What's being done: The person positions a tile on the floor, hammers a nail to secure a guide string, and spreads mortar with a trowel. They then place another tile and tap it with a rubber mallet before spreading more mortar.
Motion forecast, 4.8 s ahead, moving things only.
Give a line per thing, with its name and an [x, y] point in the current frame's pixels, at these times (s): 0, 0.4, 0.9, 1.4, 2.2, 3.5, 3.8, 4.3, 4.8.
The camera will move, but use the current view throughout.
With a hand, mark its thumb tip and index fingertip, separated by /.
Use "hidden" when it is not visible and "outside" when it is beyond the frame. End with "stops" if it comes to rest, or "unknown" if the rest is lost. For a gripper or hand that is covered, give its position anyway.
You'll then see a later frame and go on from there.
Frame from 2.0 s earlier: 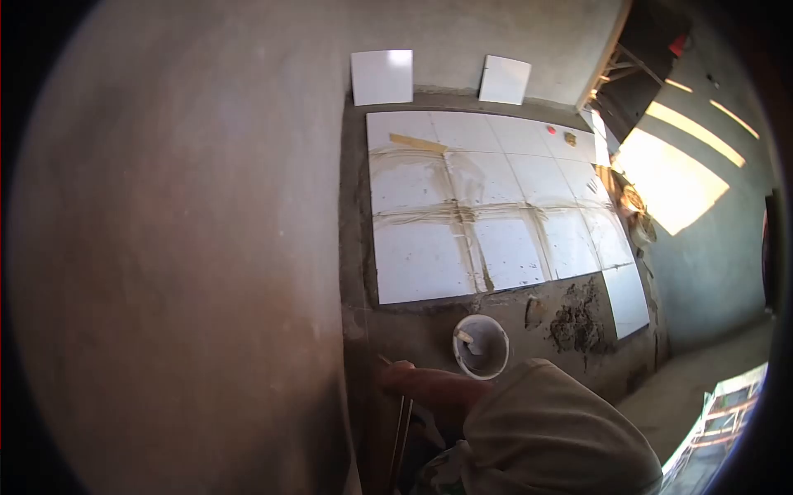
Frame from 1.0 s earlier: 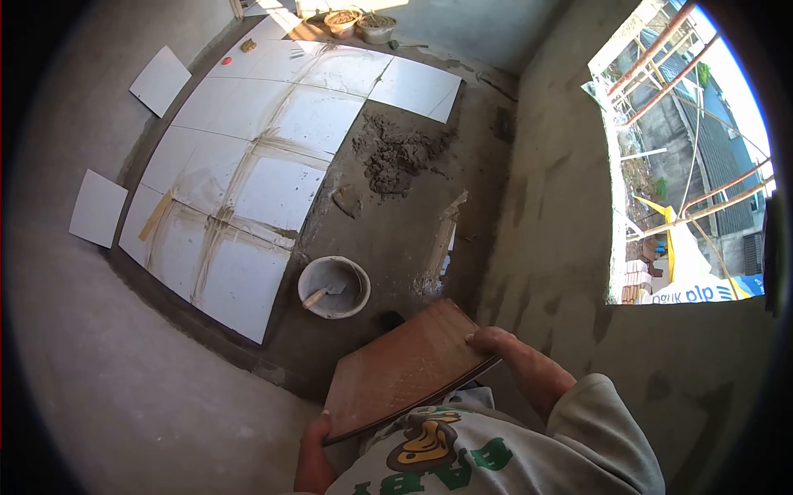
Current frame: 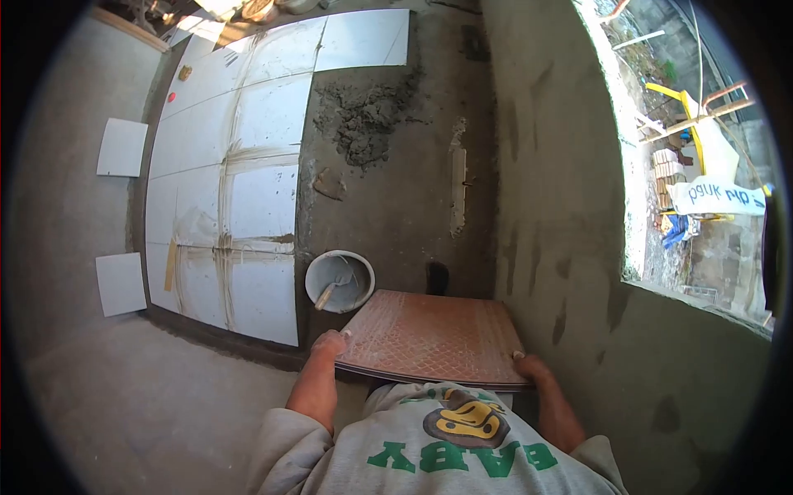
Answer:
stack of white ceramic tiles: [431, 338] [437, 314] [447, 271] [465, 248] [485, 248] [508, 243] [516, 244] [524, 242] [523, 243]
left hand: [347, 336]/[336, 339] [359, 278]/[345, 277] [412, 191]/[407, 190] [462, 174]/[459, 173] [502, 180]/[499, 176] [529, 166]/[525, 170] [540, 167]/[526, 172] [542, 168]/[527, 172] [536, 169]/[519, 175]
right hand: [511, 353]/[521, 364] [505, 356]/[505, 364] [487, 350]/[481, 367] [492, 305]/[478, 316] [510, 291]/[499, 298] [508, 317]/[501, 322] [510, 321]/[505, 325] [513, 326]/[509, 329] [512, 331]/[515, 331]

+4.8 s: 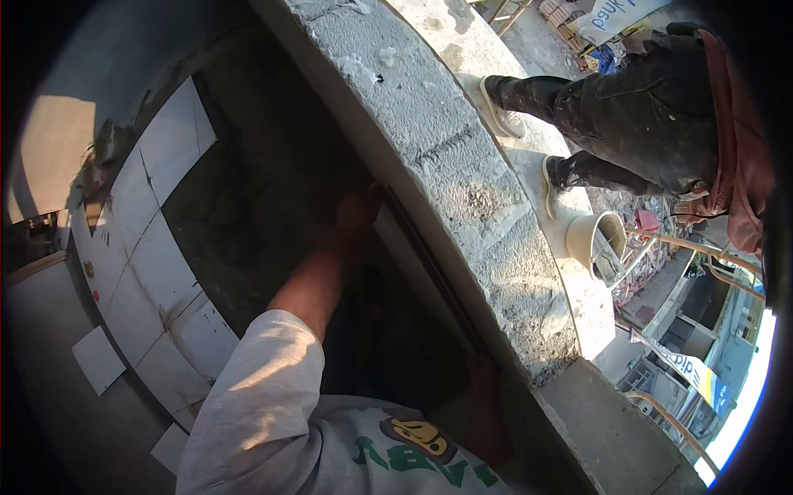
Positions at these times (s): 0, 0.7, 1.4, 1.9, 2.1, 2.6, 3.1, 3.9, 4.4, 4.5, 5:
stack of white ceramic tiles: [424, 272] [418, 264] [390, 292] [386, 309] stops
white bucket with a trowel: hidden hidden [303, 382] [303, 382] [303, 382] [303, 382] [303, 382] [304, 379] [306, 376] [308, 378] [362, 369]
left hand: [379, 187]/[370, 200] [385, 198]/[380, 188] [252, 385]/[252, 381] [334, 478]/[338, 474] [366, 480]/[372, 475] [369, 477]/[375, 471] [350, 493]/[355, 488] [318, 491]/[323, 486] [327, 489]/[330, 484] [318, 490]/[321, 486] [303, 494]/[305, 490]
right hand: [469, 362]/[473, 356] [477, 353]/[476, 350] [399, 355]/[410, 346] [304, 401]/[313, 389] [278, 391]/[284, 381] [297, 401]/[300, 389] [327, 410]/[334, 401] [301, 403]/[309, 387] [297, 399]/[304, 395] [298, 401]/[305, 400] [354, 403]/[358, 401]

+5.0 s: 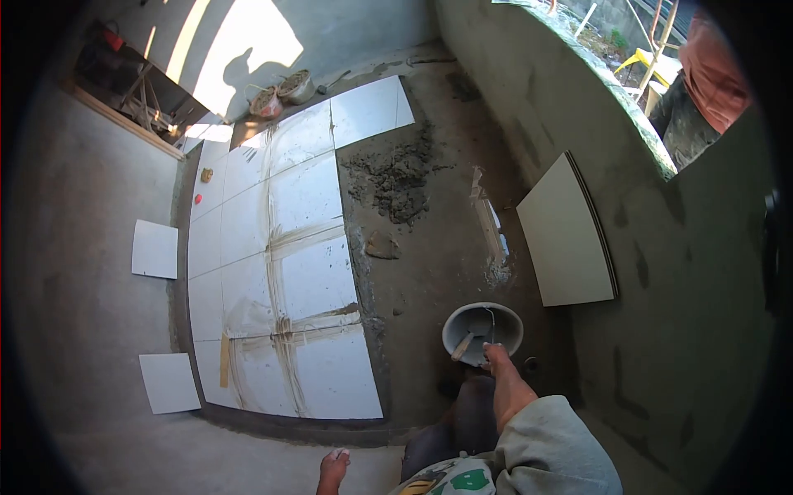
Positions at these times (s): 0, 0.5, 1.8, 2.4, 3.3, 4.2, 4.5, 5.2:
white bucket with a trowel: [483, 334] [543, 349] hidden hidden hidden [533, 342] stops
claw hammer: [428, 61] [428, 61] [428, 61] [428, 61] [428, 61] [405, 50] [419, 59] [362, 106]
left hand: [346, 451]/[346, 451] [378, 367]/[372, 366] [332, 107]/[337, 114] [392, 62]/[393, 71] [399, 71]/[399, 79] [397, 74]/[399, 83] [381, 69]/[384, 80] [446, 248]/[456, 263]
right hand: [482, 344]/[483, 347] [540, 348]/[541, 346] [483, 99]/[488, 103] [442, 63]/[446, 66] [439, 62]/[443, 61] [414, 48]/[418, 47] [425, 60]/[430, 60] [369, 101]/[370, 94]

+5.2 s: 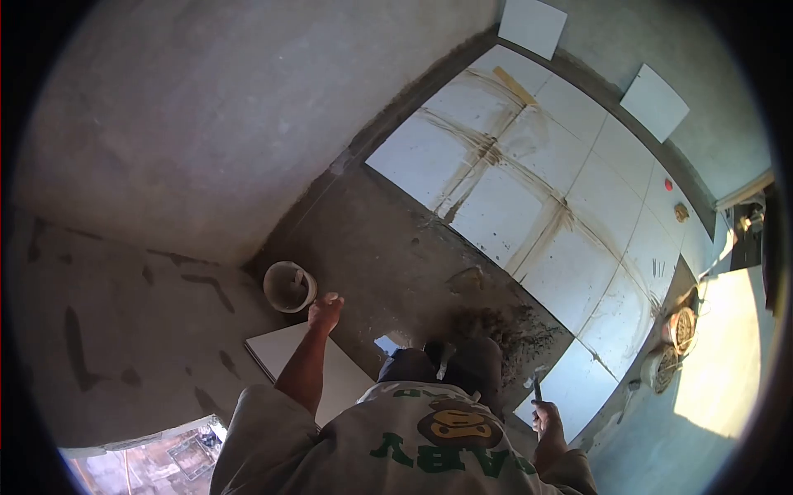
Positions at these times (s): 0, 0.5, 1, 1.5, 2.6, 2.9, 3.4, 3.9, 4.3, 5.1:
claw hammer: [538, 394] [469, 293] [424, 218] [334, 216] [339, 212] [338, 214] [340, 215] [360, 221] [346, 243] [336, 244]
thin guide string with nail: [539, 418] [539, 418] [539, 418] [539, 418] [354, 156] [342, 163] [316, 187] [309, 202] [303, 214] [307, 218]
left hand: [344, 301]/[338, 297] [308, 292]/[302, 292] [300, 179]/[297, 182] [340, 139]/[338, 136] [346, 147]/[344, 149] [334, 156]/[332, 157] [305, 185]/[303, 183] [296, 200]/[294, 200] [293, 208]/[290, 209] [299, 213]/[296, 213]
right hand: [532, 403]/[534, 411] [466, 306]/[472, 312] [412, 222]/[417, 234] [327, 218]/[326, 227] [330, 214]/[326, 216] [329, 217]/[326, 219] [332, 216]/[329, 220] [352, 221]/[349, 226] [338, 241]/[335, 244] [326, 242]/[323, 245]

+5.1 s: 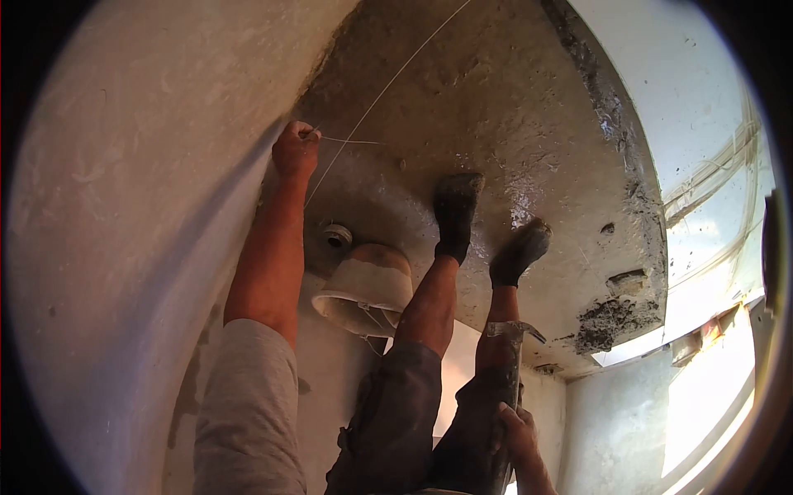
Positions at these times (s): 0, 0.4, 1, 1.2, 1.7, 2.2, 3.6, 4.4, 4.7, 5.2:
claw hammer: [513, 369] [518, 366] [526, 267] [530, 232] [464, 232] [307, 196] [334, 213] [610, 469] [542, 479] [495, 463]
thin guide string with nail: [349, 141] [345, 141] [339, 138] [339, 156] [345, 132] [357, 130] [365, 166] hidden hidden hidden
left hand: [318, 133]/[309, 131] [319, 129]/[312, 126] [294, 145]/[289, 140] [297, 163]/[294, 160] [302, 149]/[297, 143] [301, 153]/[297, 147] [303, 162]/[295, 154] [433, 480]/[420, 457] outside/[593, 493] [612, 476]/[612, 466]
right hand: [502, 407]/[498, 418] [506, 407]/[504, 418] [527, 317]/[531, 320] [542, 280]/[555, 281] [490, 282]/[505, 271] [345, 216]/[363, 198] [375, 231]/[400, 208] [589, 482]/[582, 474] [522, 487]/[514, 481] [480, 469]/[476, 465]

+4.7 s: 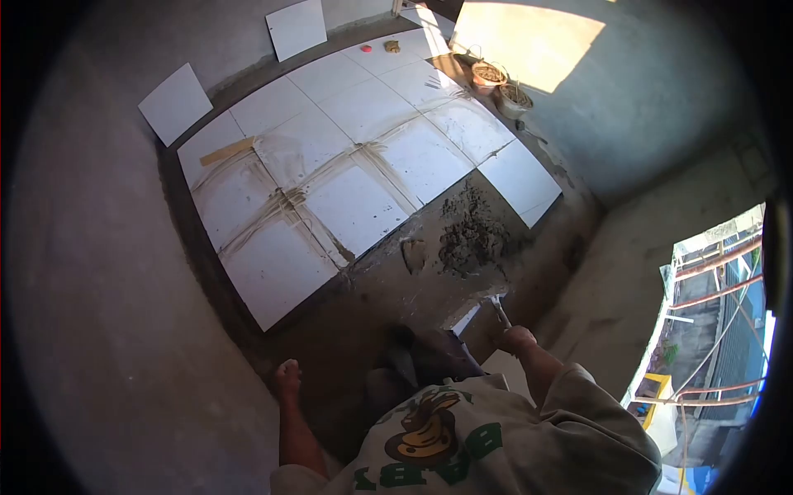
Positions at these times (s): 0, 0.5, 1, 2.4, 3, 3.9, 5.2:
claw hammer: [502, 316] [532, 352] [590, 292] [611, 151] [600, 140] [547, 159] [570, 157]
thin guide string with nail: hidden hidden hidden hidden [552, 194] [552, 194] [568, 160]
left hand: [297, 364]/[297, 365] [373, 310]/[368, 314] [498, 237]/[491, 241] [584, 149]/[580, 153] [614, 172]/[610, 177] [587, 189]/[583, 194] [593, 178]/[589, 180]
right hand: [506, 337]/[507, 344] [528, 370]/[523, 375] [590, 306]/[585, 314] [618, 158]/[619, 162] [606, 143]/[605, 142] [555, 158]/[554, 157] [573, 143]/[572, 144]

